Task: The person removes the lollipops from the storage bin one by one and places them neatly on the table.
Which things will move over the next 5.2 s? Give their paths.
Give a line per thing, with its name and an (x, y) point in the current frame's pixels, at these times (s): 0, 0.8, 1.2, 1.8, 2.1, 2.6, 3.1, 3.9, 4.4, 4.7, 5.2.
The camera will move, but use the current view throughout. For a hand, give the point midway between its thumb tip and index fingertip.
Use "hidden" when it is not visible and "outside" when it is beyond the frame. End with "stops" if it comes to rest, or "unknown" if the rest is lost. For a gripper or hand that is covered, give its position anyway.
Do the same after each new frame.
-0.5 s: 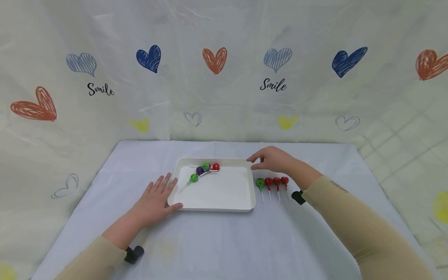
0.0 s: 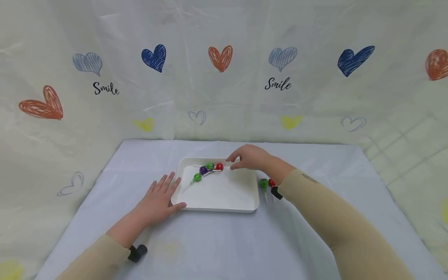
red lollipop: (218, 167) (217, 168) (221, 170) (235, 179) (238, 179) (236, 180) (237, 180) (242, 172) (262, 169) (281, 171) (299, 178)
right hand: (235, 167) (226, 169) (229, 171) (240, 179) (239, 177) (242, 179) (241, 180) (248, 171) (267, 168) (286, 171) (303, 176)

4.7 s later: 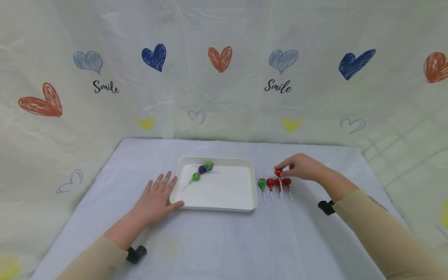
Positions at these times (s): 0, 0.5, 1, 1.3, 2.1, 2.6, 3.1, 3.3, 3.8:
red lollipop: (279, 174) (296, 182) stops
right hand: (284, 174) (301, 180) (299, 182) (299, 180) (282, 171) (256, 167) (234, 167) (227, 169) (209, 174)

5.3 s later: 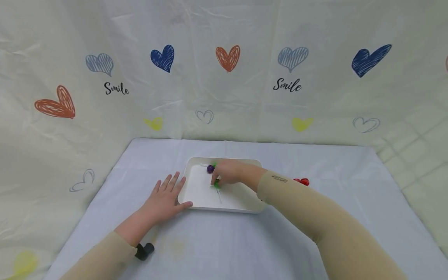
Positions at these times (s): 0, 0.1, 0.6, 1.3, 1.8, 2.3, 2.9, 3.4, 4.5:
green lollipop: (217, 185) (218, 186) (219, 184) (218, 184) (220, 186) (229, 174) (264, 171) (307, 181) (314, 187)
right hand: (220, 187) (221, 186) (222, 184) (221, 185) (224, 185) (233, 174) (269, 171) (312, 179) (319, 184)

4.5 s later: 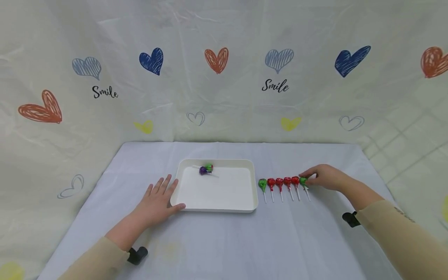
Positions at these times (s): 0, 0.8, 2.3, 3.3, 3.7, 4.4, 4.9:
green lollipop: (304, 184) (304, 183) (304, 183) (313, 189) (314, 189) (308, 185) (303, 183)

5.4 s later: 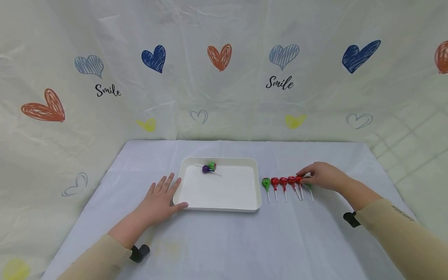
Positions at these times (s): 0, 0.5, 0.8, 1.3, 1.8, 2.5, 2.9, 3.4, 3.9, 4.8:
purple lollipop: (206, 170) (206, 170) (206, 170) (206, 170) (206, 170) (206, 170) (206, 169) (205, 170) (212, 179) (218, 180)
right hand: (305, 181) (305, 181) (304, 176) (292, 170) (264, 165) (222, 167) (213, 168) (211, 169) (215, 180) (221, 182)

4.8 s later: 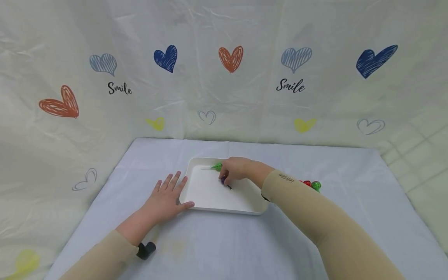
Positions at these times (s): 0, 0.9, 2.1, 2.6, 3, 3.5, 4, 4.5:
purple lollipop: (225, 181) (230, 172) (310, 179) (329, 186) (326, 190) stops
right hand: (228, 183) (234, 173) (314, 178) (333, 185) (330, 188) (330, 182) (316, 177) (289, 173)

